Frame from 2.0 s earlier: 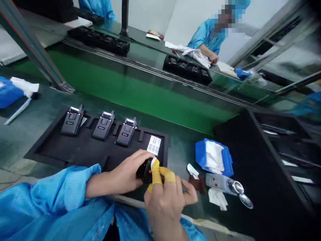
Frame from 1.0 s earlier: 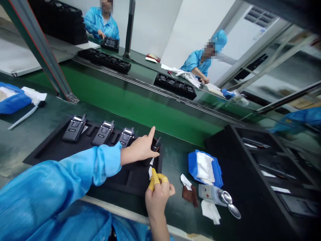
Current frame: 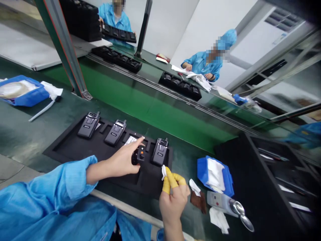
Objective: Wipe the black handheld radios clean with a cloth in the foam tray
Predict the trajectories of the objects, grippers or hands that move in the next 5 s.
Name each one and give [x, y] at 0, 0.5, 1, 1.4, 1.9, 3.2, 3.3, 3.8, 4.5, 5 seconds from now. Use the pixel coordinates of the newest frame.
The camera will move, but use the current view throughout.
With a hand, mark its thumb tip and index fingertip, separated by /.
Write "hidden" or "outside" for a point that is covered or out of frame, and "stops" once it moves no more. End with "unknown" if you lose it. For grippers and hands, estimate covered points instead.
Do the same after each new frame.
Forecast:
black handheld radio: [139, 154] [137, 172] [138, 169] [140, 169] [141, 170] [138, 146] [137, 145] stops
black handheld radio: [115, 133] [115, 133] [115, 133] [115, 133] [115, 133] [115, 133] [115, 133] [118, 132] [112, 163] [110, 163]
small white wiping cloth: [164, 171] [141, 165] [152, 166] [146, 163] [145, 164] [152, 173] [152, 173] [152, 172] [113, 153] [118, 156]
left hand: [137, 164]/[144, 138] [130, 180]/[147, 159] [130, 180]/[147, 160] [133, 179]/[147, 159] [134, 179]/[148, 160] [144, 142]/[140, 124] [142, 140]/[139, 126] [121, 140]/[118, 123] [106, 170]/[119, 150] [104, 170]/[118, 150]
right hand: [167, 180]/[165, 171] [154, 178]/[144, 167] [161, 178]/[151, 166] [154, 178]/[145, 174] [157, 178]/[149, 168] [156, 181]/[152, 176] [156, 182]/[152, 177] [156, 179]/[152, 171] [124, 164]/[112, 156] [127, 163]/[115, 154]

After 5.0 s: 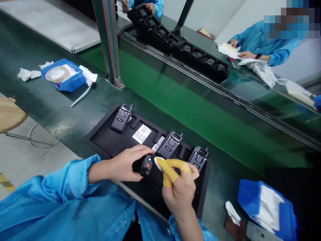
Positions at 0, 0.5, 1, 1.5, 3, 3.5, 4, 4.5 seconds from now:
black handheld radio: [145, 165] [144, 168] [145, 161] [141, 132] [144, 126] stops
black handheld radio: [122, 117] [122, 117] [122, 117] [122, 117] [118, 157] [117, 155] [115, 159] [117, 156]
small white wiping cloth: [157, 163] [150, 164] [166, 173] hidden [121, 148] [125, 154] [116, 152] [134, 162]
left hand: [139, 172]/[156, 154] [138, 174]/[156, 155] [139, 172]/[154, 153] [148, 128]/[145, 120] [113, 164]/[126, 143] [112, 162]/[125, 143] [113, 163]/[125, 144] [114, 162]/[127, 144]
right hand: [168, 173]/[156, 161] [165, 178]/[150, 171] [173, 185]/[167, 179] unknown

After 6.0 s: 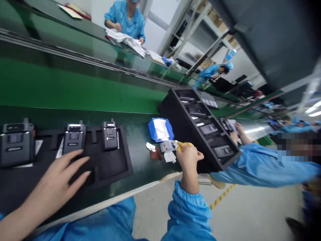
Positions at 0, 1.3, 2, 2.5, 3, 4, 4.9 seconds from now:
small white wiping cloth: [178, 145] [108, 129] [110, 126] [117, 127] [121, 129] [112, 127] [113, 128]
right hand: [183, 149]/[180, 149] [117, 135]/[114, 139] [117, 132]/[115, 137] [121, 135]/[118, 137] [127, 135]/[123, 138] [120, 131]/[118, 136] [120, 134]/[117, 137]

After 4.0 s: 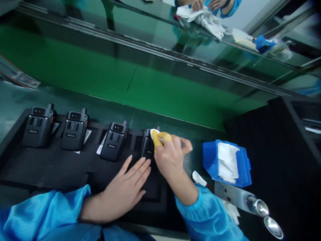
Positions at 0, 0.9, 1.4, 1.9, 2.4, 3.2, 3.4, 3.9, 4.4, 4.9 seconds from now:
small white wiping cloth: [153, 133] [155, 133] [160, 138] [147, 152] [149, 151] [272, 206] [254, 204] [130, 138] [118, 133] [114, 131]
left hand: [147, 188]/[152, 170] [146, 189]/[153, 170] [145, 188]/[151, 169] [144, 191]/[149, 172] [144, 191]/[149, 172] [146, 190]/[153, 171] [132, 193]/[141, 176] [105, 184]/[111, 167] [105, 183]/[112, 166] [108, 184]/[113, 165]
right hand: [163, 143]/[158, 146] [162, 144]/[156, 147] [167, 150]/[161, 150] [153, 164]/[149, 168] [155, 163]/[151, 165] [281, 228]/[272, 218] [265, 223]/[254, 217] [138, 150]/[134, 151] [123, 142]/[120, 144] [119, 140]/[117, 144]

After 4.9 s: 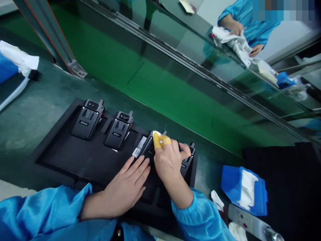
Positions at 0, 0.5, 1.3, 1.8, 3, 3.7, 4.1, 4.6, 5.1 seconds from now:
small white wiping cloth: [156, 135] [165, 137] [155, 136] [162, 140] [164, 151] [150, 152] [149, 152] [157, 158] [157, 141]
left hand: [148, 186]/[151, 168] [147, 186]/[151, 169] [147, 186]/[152, 169] [148, 185]/[152, 169] [145, 185]/[149, 169] [145, 185]/[148, 168] [145, 185]/[148, 168] [144, 185]/[147, 168] [119, 176]/[123, 161]
right hand: [163, 146]/[157, 148] [167, 149]/[162, 152] [165, 147]/[156, 149] [172, 152]/[164, 156] [170, 167]/[164, 167] [155, 165]/[151, 170] [153, 165]/[149, 169] [160, 171]/[155, 173] [163, 157]/[157, 155]

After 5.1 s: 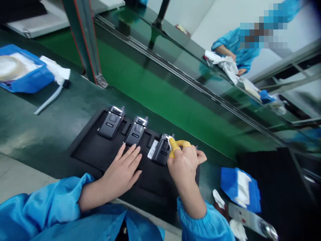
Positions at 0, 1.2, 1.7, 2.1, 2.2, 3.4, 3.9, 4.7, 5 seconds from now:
small white wiping cloth: [171, 140] [146, 122] [146, 121] [148, 123] [138, 121] [147, 123] [136, 138] [139, 138] [147, 141]
left hand: [141, 168]/[143, 157] [135, 162]/[137, 150] [135, 163]/[137, 150] [135, 163]/[138, 150] [135, 162]/[138, 150] [134, 162]/[137, 150] [131, 165]/[133, 153] stops
right hand: [177, 153]/[171, 152] [150, 132]/[145, 135] [151, 132]/[145, 133] [153, 133]/[148, 132] [147, 130]/[140, 129] [151, 134]/[147, 135] [143, 147]/[137, 145] [145, 148]/[140, 152] [152, 151]/[148, 156]

